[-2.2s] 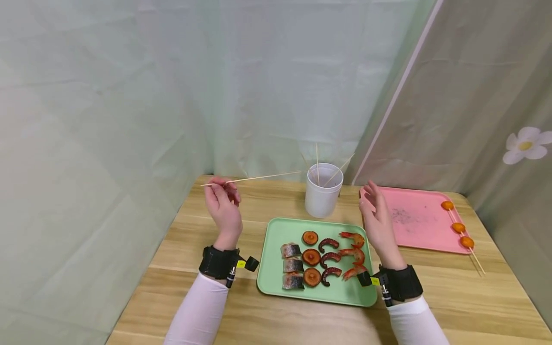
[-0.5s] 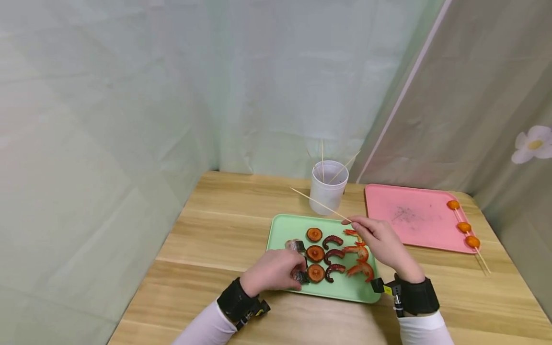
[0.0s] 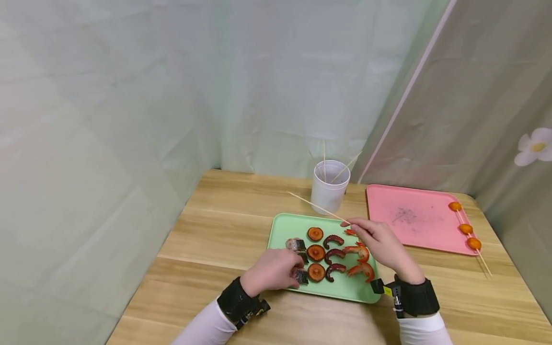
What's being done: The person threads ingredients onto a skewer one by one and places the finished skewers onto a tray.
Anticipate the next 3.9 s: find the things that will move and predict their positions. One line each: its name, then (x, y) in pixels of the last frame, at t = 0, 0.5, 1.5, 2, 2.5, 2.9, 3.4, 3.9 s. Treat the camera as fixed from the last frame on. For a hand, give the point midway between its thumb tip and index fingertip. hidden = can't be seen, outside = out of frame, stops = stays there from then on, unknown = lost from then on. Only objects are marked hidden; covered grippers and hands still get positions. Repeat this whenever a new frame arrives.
bamboo skewer: (326, 211) (326, 212) (325, 213) (323, 213) (323, 214) (321, 218) (319, 219) (313, 223)
fish piece: (300, 277) (298, 277) (297, 279) (292, 253) (275, 211) (277, 203) stops
left hand: (292, 281) (289, 281) (285, 279) (284, 259) (273, 214) (269, 200) (271, 202) (283, 206)
right hand: (339, 225) (339, 225) (338, 227) (336, 229) (336, 228) (341, 230) (338, 231) (325, 235)

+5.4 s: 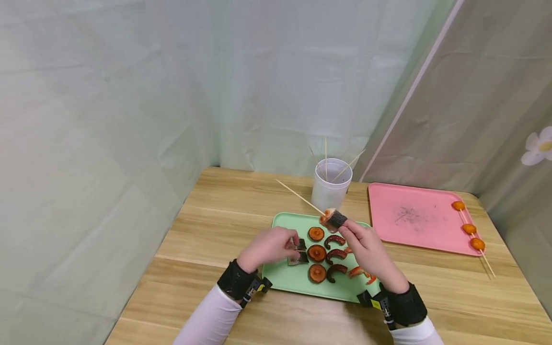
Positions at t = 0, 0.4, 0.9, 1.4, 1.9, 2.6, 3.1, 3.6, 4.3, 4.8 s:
bamboo skewer: (317, 209) (318, 209) (316, 209) (317, 210) (318, 212) (315, 218) (314, 217) (315, 218) (314, 221) (308, 224)
fish piece: (334, 219) (335, 220) (335, 220) (335, 220) (338, 222) (340, 226) (339, 226) (340, 227) (336, 229) (329, 232)
fish piece: (298, 259) (300, 258) (300, 260) (301, 260) (292, 226) (268, 200) (269, 201) (272, 201) (288, 209) (304, 220)
left hand: (289, 253) (287, 256) (289, 258) (287, 266) (283, 233) (259, 198) (261, 199) (265, 201) (285, 216) (299, 226)
right hand: (329, 232) (331, 232) (330, 231) (331, 232) (334, 233) (339, 234) (339, 236) (339, 236) (336, 241) (330, 244)

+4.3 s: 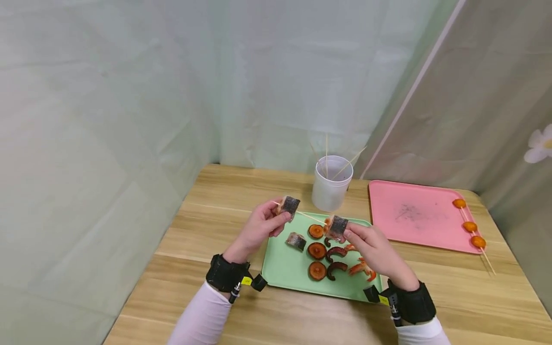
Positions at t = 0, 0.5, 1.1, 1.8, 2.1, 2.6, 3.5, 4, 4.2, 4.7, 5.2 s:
bamboo skewer: (314, 219) (308, 222) (317, 215) (322, 212) (322, 214) (324, 212) (326, 212) (328, 211) (326, 213) (316, 214) (313, 218)
fish piece: (336, 227) (330, 230) (337, 225) (341, 221) (341, 222) (344, 221) (347, 221) (349, 221) (348, 221) (341, 224) (337, 227)
fish piece: (288, 207) (305, 218) (313, 212) (317, 208) (317, 211) (320, 209) (323, 209) (324, 208) (323, 210) (316, 213) (312, 217)
fish piece: (296, 241) (296, 241) (296, 241) (296, 241) (296, 241) (296, 241) (296, 240) (294, 214) (275, 193) (267, 193) (270, 194)
left hand: (285, 214) (299, 224) (296, 220) (290, 214) (291, 221) (291, 230) (289, 247) (289, 217) (272, 196) (257, 191) (260, 193)
right hand: (336, 239) (330, 242) (336, 236) (340, 232) (342, 233) (343, 232) (346, 231) (348, 231) (347, 232) (341, 237) (337, 239)

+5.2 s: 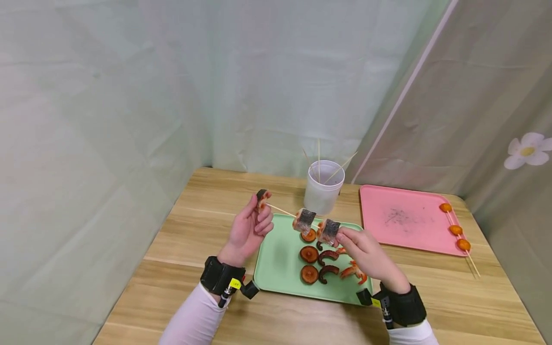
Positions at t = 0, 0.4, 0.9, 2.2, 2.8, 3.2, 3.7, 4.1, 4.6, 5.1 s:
bamboo skewer: (305, 221) (308, 221) (306, 221) (308, 222) (319, 209) (340, 193) (401, 194) (436, 221) (444, 235) (448, 236)
fish piece: (329, 231) (331, 230) (329, 231) (330, 230) (340, 221) (358, 211) (410, 214) (440, 231) (445, 240) (448, 241)
fish piece: (304, 220) (307, 219) (304, 220) (305, 220) (316, 207) (338, 191) (398, 190) (435, 213) (440, 224) (443, 225)
fish piece: (263, 198) (263, 198) (264, 199) (282, 208) (293, 193) (319, 171) (386, 168) (427, 196) (431, 210) (437, 211)
left hand: (253, 197) (253, 196) (255, 196) (276, 212) (274, 205) (276, 208) (273, 208) (275, 210) stops
right hand: (329, 243) (331, 241) (330, 242) (329, 241) (339, 234) (355, 224) (405, 229) (432, 242) (442, 247) (445, 247)

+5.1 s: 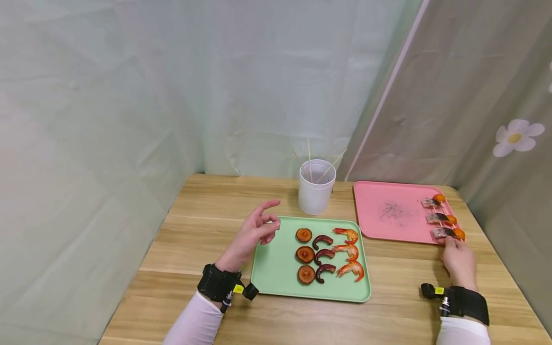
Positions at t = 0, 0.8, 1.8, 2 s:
left hand: (270, 213) (268, 210) (259, 204) (261, 199)
right hand: (441, 239) (439, 237) (430, 235) (399, 214)

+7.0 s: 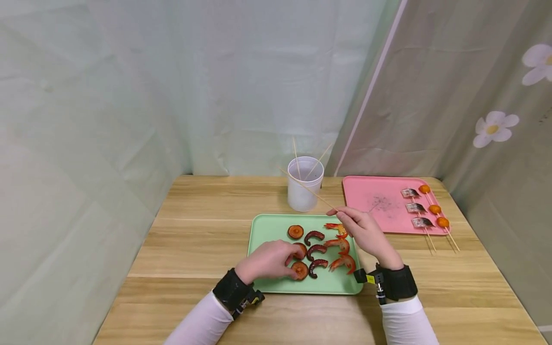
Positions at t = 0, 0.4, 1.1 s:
brown mushroom cap: (299, 270) (298, 273) (296, 258)

